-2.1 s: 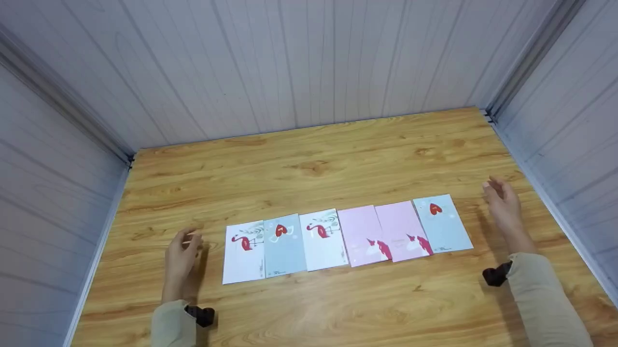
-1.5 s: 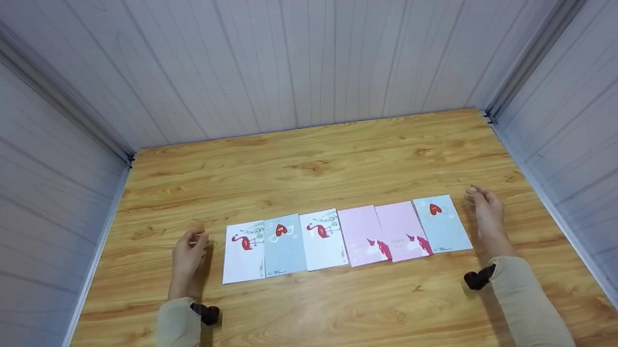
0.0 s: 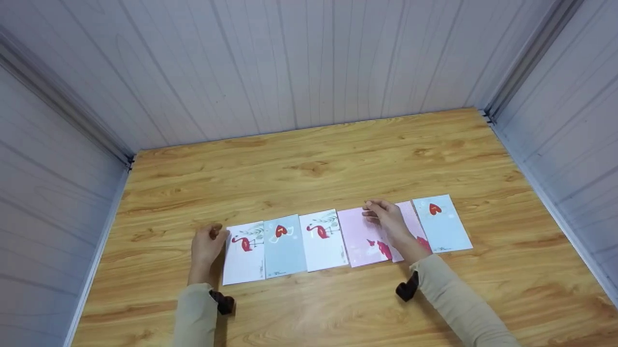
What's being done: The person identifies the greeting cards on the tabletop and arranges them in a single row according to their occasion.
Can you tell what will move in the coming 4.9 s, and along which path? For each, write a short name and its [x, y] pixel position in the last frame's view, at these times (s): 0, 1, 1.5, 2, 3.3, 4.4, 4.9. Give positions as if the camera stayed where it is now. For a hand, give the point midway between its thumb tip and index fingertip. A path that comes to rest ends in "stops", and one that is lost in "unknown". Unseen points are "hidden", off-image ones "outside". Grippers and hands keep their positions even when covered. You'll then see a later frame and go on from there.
right hand: [363, 201] [286, 222] [263, 225] [262, 224] [255, 226] [258, 230] [260, 228]

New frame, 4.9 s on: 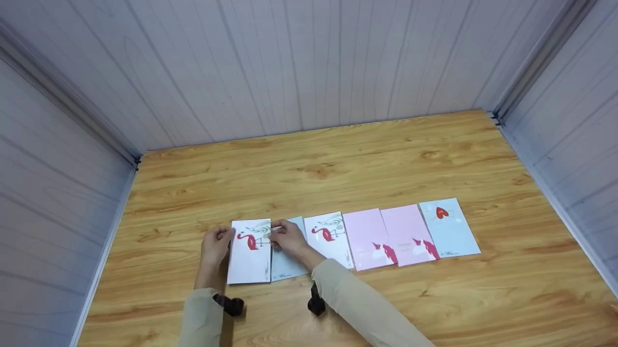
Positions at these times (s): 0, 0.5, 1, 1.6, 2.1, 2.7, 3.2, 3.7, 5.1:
white flamingo greeting card: [250, 251] [250, 236] [252, 233] [264, 217] [271, 201] [272, 190] [272, 190] [273, 192] [263, 190]
left hand: [230, 229] [226, 217] [229, 214] [240, 222] [252, 224] [255, 210] [253, 209] [255, 210] [245, 208]
right hand: [265, 230] [266, 241] [272, 246] [281, 230] [288, 215] [290, 201] [289, 201] [289, 203] [276, 205]

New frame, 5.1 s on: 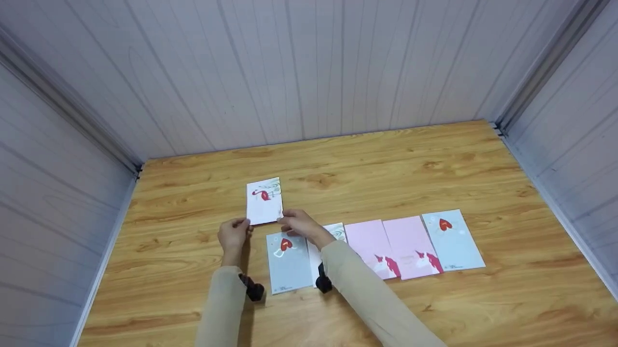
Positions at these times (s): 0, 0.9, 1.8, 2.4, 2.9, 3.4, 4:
left hand: [245, 218] [246, 217] [295, 227] [306, 232] stops
right hand: [277, 215] [284, 211] [315, 216] [333, 219] [339, 221] [339, 222] [340, 213]

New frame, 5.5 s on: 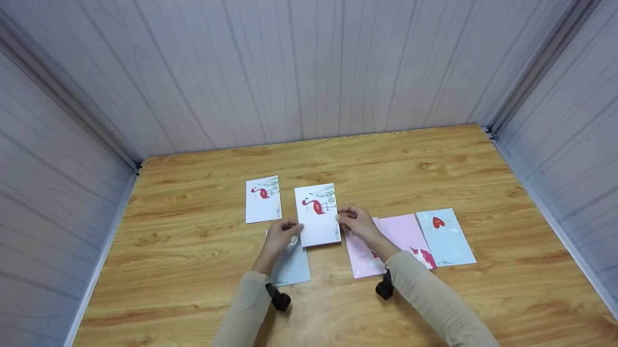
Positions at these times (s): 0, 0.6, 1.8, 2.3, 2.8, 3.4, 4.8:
white flamingo greeting card: [318, 215] [313, 204] [303, 191] [298, 193] stops
left hand: [299, 224] [294, 212] [286, 213] [282, 215] [281, 215] [281, 216] [275, 221]
right hand: [334, 213] [331, 219] [319, 200] [313, 204] [314, 203] [314, 202] [323, 204]

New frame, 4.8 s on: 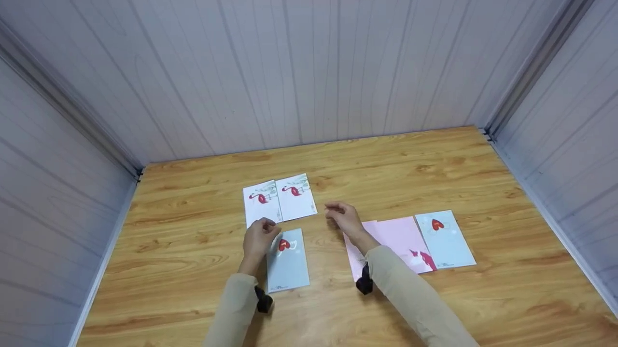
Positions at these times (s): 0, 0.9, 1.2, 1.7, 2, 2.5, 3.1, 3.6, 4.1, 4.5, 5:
light blue heart greeting card: [287, 259] [287, 259] [287, 259] [288, 259] [288, 259] [289, 258] [288, 258] [293, 253] [299, 236] [305, 230] [311, 223]
left hand: [275, 225] [270, 238] [271, 239] [271, 240] [271, 240] [273, 240] [273, 239] [272, 239] [279, 252] [285, 255] [293, 250]
right hand: [323, 207] [307, 232] [304, 232] [298, 232] [297, 231] [295, 231] [295, 236] [302, 232] [313, 218] [321, 213] [327, 211]

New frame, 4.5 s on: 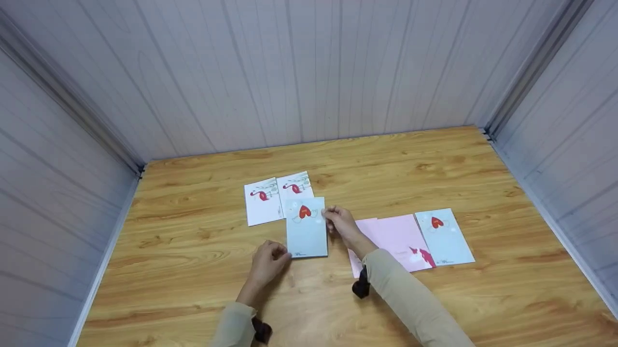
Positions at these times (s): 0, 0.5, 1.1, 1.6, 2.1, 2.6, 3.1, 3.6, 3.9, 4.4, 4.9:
light blue heart greeting card: [306, 227] [312, 220] [313, 203] [322, 189] [330, 187] stops
left hand: [286, 252] [293, 247] [298, 233] [309, 214] [315, 208] [317, 205] [315, 207] [315, 207] [314, 208] [307, 208] [311, 222]
right hand: [321, 210] [328, 208] [331, 216] [342, 203] [347, 197] [350, 194] [348, 196] [348, 198] [349, 199] [356, 193] [363, 198]

